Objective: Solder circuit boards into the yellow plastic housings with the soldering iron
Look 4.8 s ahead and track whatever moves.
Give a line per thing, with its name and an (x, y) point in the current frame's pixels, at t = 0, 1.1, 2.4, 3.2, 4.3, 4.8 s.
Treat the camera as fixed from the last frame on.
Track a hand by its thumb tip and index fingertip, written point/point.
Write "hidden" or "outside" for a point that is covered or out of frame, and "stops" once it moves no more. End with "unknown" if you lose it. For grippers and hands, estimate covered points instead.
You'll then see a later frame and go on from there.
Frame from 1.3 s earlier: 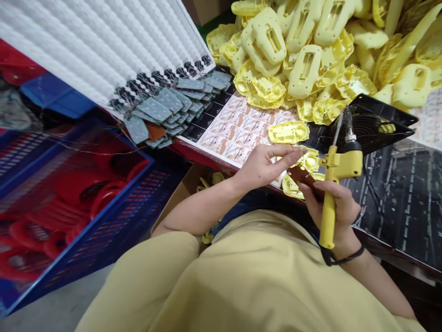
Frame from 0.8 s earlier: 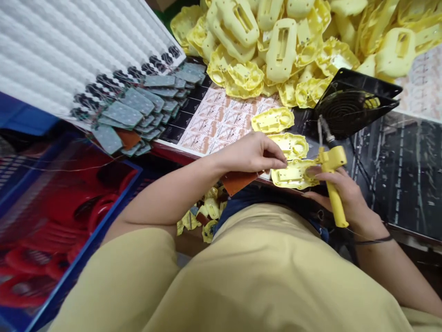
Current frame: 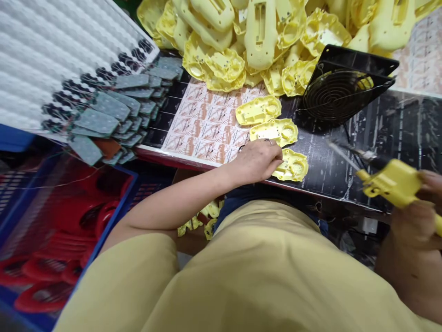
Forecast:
yellow soldering iron: (394, 184) (350, 177) (348, 185) (336, 196) hidden hidden
yellow plastic housing: (289, 166) (288, 166) (289, 165) (289, 165) (289, 169) (278, 168)
left hand: (278, 159)/(276, 161) (276, 159)/(276, 162) (275, 160)/(276, 164) (277, 164)/(275, 168) (282, 167)/(284, 162) (119, 53)/(113, 67)
right hand: (385, 200)/(411, 178) (353, 184)/(364, 172) (344, 199)/(358, 194) (336, 206)/(343, 208) unknown

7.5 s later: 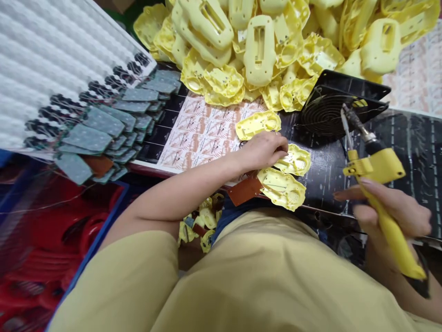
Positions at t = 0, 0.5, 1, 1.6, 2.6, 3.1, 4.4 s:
yellow soldering iron: (373, 169) (345, 182) (337, 181) (346, 183) (332, 191) (347, 185) (388, 178)
yellow plastic housing: (258, 125) (258, 125) (258, 125) (258, 125) (258, 125) (258, 125) (276, 140)
left hand: (283, 152)/(284, 154) (283, 151)/(284, 154) (284, 151)/(284, 154) (286, 150)/(282, 157) (282, 159)/(282, 162) (281, 159)/(282, 162) (270, 161)/(273, 143)
right hand: (345, 203)/(355, 182) (343, 191)/(359, 181) (336, 195)/(343, 193) (344, 195)/(362, 180) (329, 206)/(338, 206) (339, 198)/(351, 194) (348, 200)/(351, 190)

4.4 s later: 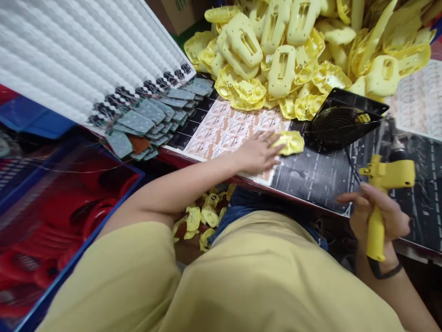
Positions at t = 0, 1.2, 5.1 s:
yellow soldering iron: (385, 175) (309, 160) hidden
yellow plastic housing: (287, 143) (285, 158) hidden
yellow plastic housing: hidden (275, 134) (284, 154)
left hand: (281, 160)/(284, 146) (266, 147)/(265, 132) (173, 16)/(167, 27)
right hand: (350, 196)/(353, 186) (295, 179)/(294, 175) unknown

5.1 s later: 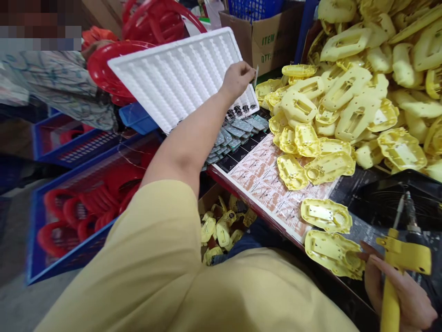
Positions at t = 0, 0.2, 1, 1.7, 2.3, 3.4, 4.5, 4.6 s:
yellow soldering iron: hidden (406, 252) (391, 251) (375, 248) outside (382, 258) outside outside
yellow plastic housing: hidden (334, 252) (351, 272) (333, 249) (336, 250) (338, 254) (385, 293) (399, 290)
brown and green circuit board: (256, 77) (281, 116) (332, 264) (280, 238) hidden hidden hidden hidden
left hand: (263, 73)/(255, 79) (274, 108)/(268, 111) (357, 249)/(346, 232) (329, 238)/(331, 242) (328, 236)/(325, 237) (328, 250)/(321, 248) (348, 264)/(348, 268) (356, 269)/(352, 273)

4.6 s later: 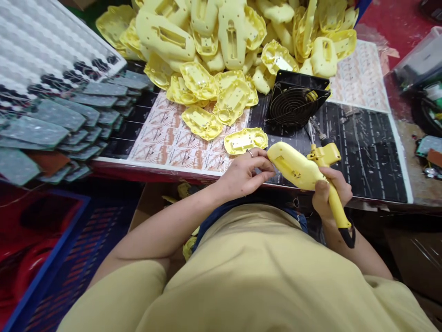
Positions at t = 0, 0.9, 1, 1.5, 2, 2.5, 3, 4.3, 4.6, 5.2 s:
yellow soldering iron: (324, 157) (350, 161) (330, 168) (324, 169) (317, 166) (311, 166) (316, 163) (313, 162) (313, 162) (327, 159)
yellow plastic housing: (296, 166) (307, 165) (294, 170) (286, 172) stops
left hand: (270, 171)/(270, 176) (274, 173)/(273, 176) (267, 170)/(267, 175) (278, 186)/(276, 188) (276, 182)/(275, 182) stops
right hand: (317, 182)/(312, 173) (315, 180)/(330, 167) (307, 184)/(305, 175) (296, 186)/(305, 177) (289, 183)/(297, 176) (282, 185)/(291, 175) (287, 187)/(294, 171) (284, 188)/(292, 168) (285, 185)/(292, 167) (289, 182)/(306, 166)

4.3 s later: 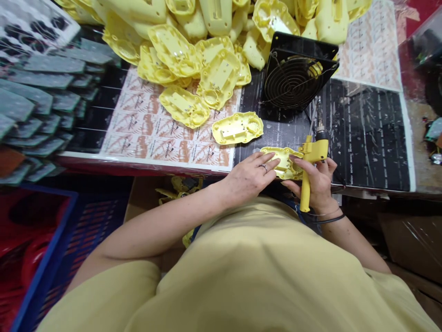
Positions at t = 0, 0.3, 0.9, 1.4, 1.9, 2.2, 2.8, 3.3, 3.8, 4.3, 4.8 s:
yellow soldering iron: (314, 152) (313, 152) (330, 149) (328, 147) (328, 148) (328, 149) (327, 149) (327, 148) (327, 148) (327, 148) (331, 149)
left hand: (271, 174)/(273, 174) (273, 174)/(274, 173) (274, 175)/(272, 173) (272, 174)/(270, 174) (269, 179)/(268, 180) (260, 191)/(262, 197) (251, 179)/(244, 183) (252, 184)/(251, 191) (251, 184)/(251, 191) (250, 187)/(249, 193) (250, 188)/(250, 194)
right hand: (281, 180)/(290, 159) (282, 177)/(290, 158) (287, 175)/(306, 157) (290, 183)/(309, 157) (289, 180)/(309, 157) (288, 179)/(308, 156) (289, 179)/(306, 157) (289, 179)/(305, 158) (290, 180)/(306, 159) (288, 180)/(306, 159) (289, 179)/(309, 158)

